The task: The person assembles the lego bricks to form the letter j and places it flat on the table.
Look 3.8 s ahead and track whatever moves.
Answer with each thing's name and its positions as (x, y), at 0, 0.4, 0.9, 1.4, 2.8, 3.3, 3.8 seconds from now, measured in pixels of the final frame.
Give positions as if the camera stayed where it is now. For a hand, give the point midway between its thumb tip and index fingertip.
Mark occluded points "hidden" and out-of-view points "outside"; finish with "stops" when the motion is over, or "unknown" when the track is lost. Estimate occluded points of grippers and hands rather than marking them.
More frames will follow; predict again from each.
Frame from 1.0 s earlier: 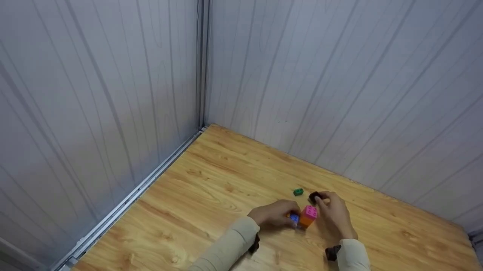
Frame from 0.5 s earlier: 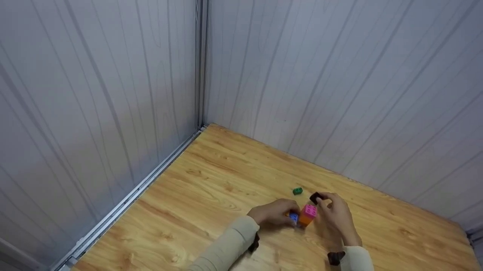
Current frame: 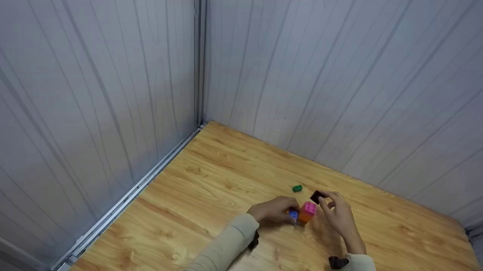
right hand: (316, 194) (318, 194) (316, 196) (312, 200) stops

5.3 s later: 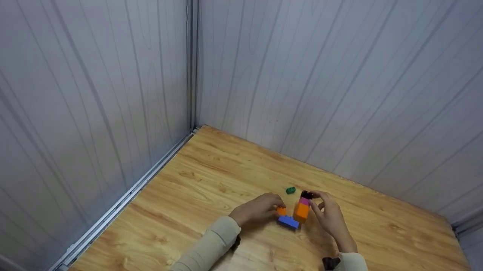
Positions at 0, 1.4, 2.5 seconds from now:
green lego brick: (291, 190) (291, 190) (301, 194)
right hand: (307, 195) (297, 189) (300, 193)

